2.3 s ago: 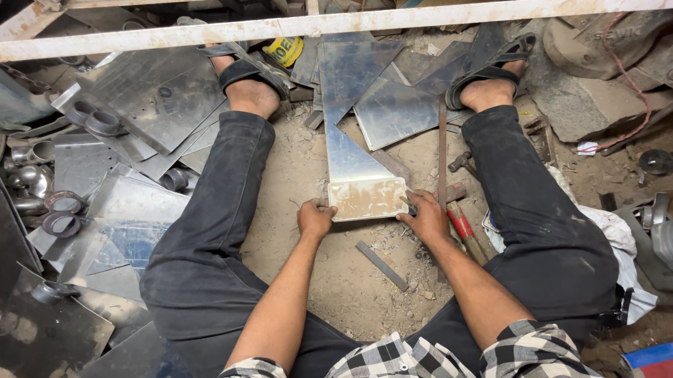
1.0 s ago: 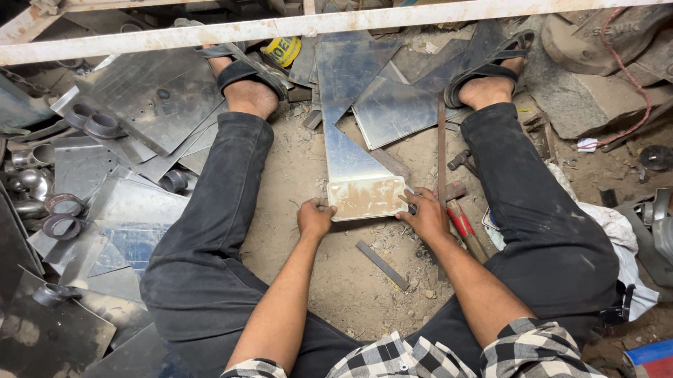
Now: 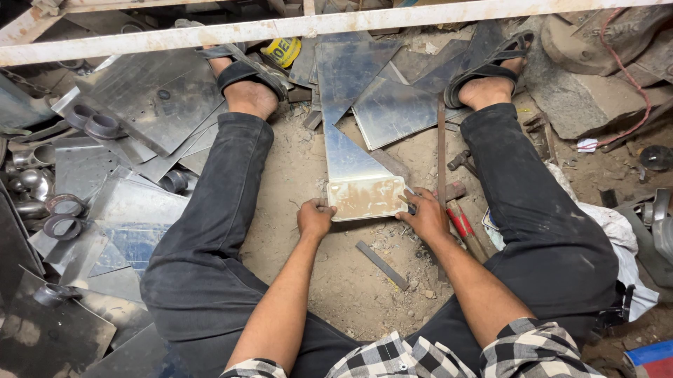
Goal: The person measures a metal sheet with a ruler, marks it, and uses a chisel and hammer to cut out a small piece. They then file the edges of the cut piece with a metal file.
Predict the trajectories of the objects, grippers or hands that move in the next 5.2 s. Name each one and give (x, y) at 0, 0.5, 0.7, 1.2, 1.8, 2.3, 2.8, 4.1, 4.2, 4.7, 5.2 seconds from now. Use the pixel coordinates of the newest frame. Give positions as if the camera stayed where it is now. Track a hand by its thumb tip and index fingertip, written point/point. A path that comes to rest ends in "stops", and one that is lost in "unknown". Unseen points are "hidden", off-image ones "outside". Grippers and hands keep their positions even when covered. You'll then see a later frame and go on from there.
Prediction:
rusty white rectangular template plate: (367, 200) (366, 199) (367, 200) (365, 199) (367, 199) (368, 200) (368, 199) (371, 239) (371, 245) (366, 278) (353, 282)
small metal scribing chisel: (409, 205) (409, 204) (409, 204) (408, 205) (409, 205) (411, 205) (410, 204) (414, 219) (412, 223) (400, 248) (387, 256)
left hand: (334, 210)/(330, 208) (334, 209)/(329, 207) (334, 210)/(329, 208) (331, 209)/(326, 207) (333, 209)/(330, 207) (335, 209)/(330, 204) (335, 210)/(330, 206) (330, 232)/(323, 225) (328, 240)/(326, 239) (328, 264)/(324, 268) (313, 264)/(311, 256)
right hand: (397, 219)/(406, 193) (397, 219)/(405, 194) (397, 219)/(405, 194) (396, 219)/(404, 194) (398, 219)/(406, 194) (400, 217)/(407, 192) (400, 220)/(406, 194) (404, 233)/(416, 215) (402, 239)/(414, 217) (401, 268)/(404, 255) (387, 281)/(388, 262)

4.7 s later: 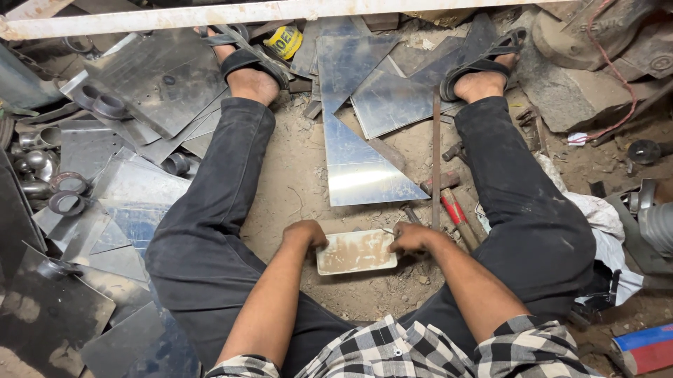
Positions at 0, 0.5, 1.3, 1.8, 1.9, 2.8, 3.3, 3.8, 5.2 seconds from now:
rusty white rectangular template plate: (355, 252) (343, 257) (334, 255) stops
long rusty steel ruler: (435, 176) (435, 176) (430, 177) (428, 179) (431, 178) (380, 192) (378, 197) (376, 201) (372, 194)
small metal scribing chisel: (390, 232) (378, 240) (420, 188) (418, 188) (418, 189) (381, 221) (374, 223) (371, 221) (371, 218)
shiny metal sheet with a V-shaped notch: (331, 113) (331, 113) (331, 113) (322, 112) (322, 113) (312, 114) stops
left hand: (320, 245)/(316, 249) (306, 245)/(304, 238) (315, 202)/(305, 203) (328, 180)/(322, 182) (327, 179)/(326, 184) (309, 179)/(314, 180) (364, 193)/(357, 159) (375, 208)/(371, 165) (371, 210)/(367, 166)
right hand: (390, 250)/(395, 240) (377, 263)/(379, 247) (416, 196)/(431, 184) (417, 203)/(444, 186) (418, 202)/(441, 186) (378, 225)/(384, 199) (371, 230)/(379, 197) (368, 230)/(378, 198) (366, 230)/(376, 197)

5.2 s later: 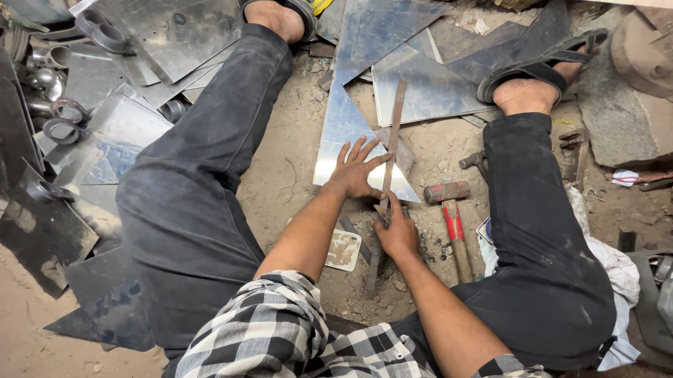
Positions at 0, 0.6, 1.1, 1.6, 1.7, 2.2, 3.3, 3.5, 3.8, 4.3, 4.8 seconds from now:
small metal scribing chisel: (381, 213) (382, 212) (383, 213) (387, 217) (388, 217) (391, 217) (419, 198) (410, 193) stops
right hand: (372, 224)/(392, 191) (372, 224)/(392, 190) (374, 224)/(394, 190) (377, 227)/(396, 192) (377, 227)/(396, 192) (378, 225)/(402, 191) (412, 200)/(422, 188) (404, 198)/(413, 180) (399, 190)/(407, 173) stops

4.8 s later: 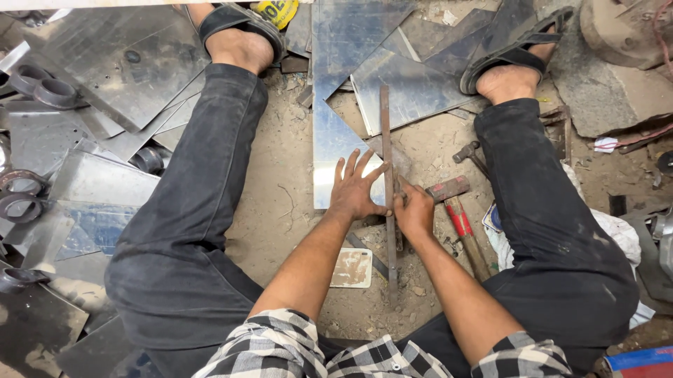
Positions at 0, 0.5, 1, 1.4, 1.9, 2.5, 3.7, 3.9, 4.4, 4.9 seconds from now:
small metal scribing chisel: (401, 193) (400, 190) (399, 189) (397, 193) (400, 190) (397, 178) (398, 192) (396, 176) (398, 181) (400, 191)

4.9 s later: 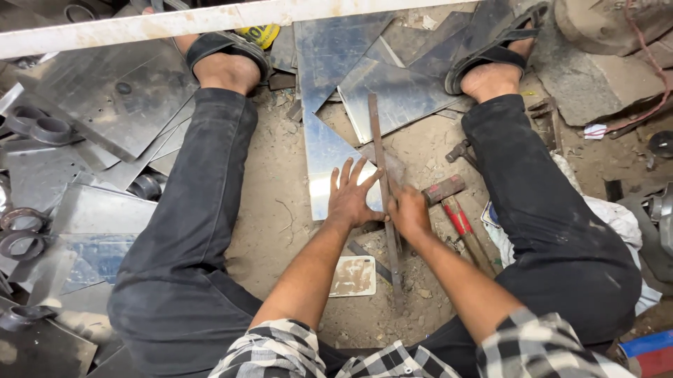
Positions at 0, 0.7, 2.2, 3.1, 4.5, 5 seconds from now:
rusty white rectangular template plate: (345, 276) (345, 276) (345, 276) (340, 279) (344, 250) (346, 224)
long rusty steel ruler: (386, 202) (390, 201) (386, 200) (420, 188) (433, 170) (433, 170)
small metal scribing chisel: (393, 196) (396, 193) (425, 206) hidden (404, 215) (400, 210)
left hand: (386, 226)/(381, 171) (388, 223)/(383, 170) (386, 220)/(381, 167) (334, 291)/(334, 249) (326, 241)/(324, 240) (320, 207)/(309, 199)
right hand: (392, 201)/(392, 184) (392, 194)/(391, 175) (420, 213)/(415, 197) (416, 211)/(431, 203) (397, 228)/(398, 206) (389, 217)/(388, 215)

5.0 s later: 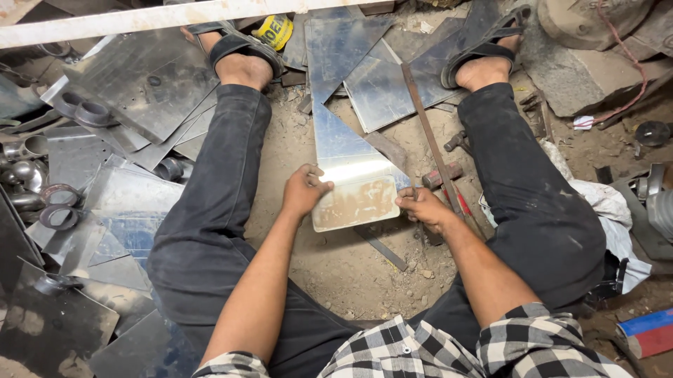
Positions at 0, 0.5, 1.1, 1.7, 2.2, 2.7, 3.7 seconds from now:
rusty white rectangular template plate: (355, 204) (355, 190) (353, 183) stops
small metal scribing chisel: (406, 195) (405, 186) (388, 190) stops
left hand: (332, 187)/(322, 179) (318, 187)/(310, 184) (316, 181)/(311, 172) (318, 186)/(313, 182) (318, 187)/(315, 182) (319, 188)/(314, 183) (322, 194)/(315, 192)
right hand: (395, 202)/(395, 201) (393, 189)/(394, 188) (383, 207)/(394, 178) stops

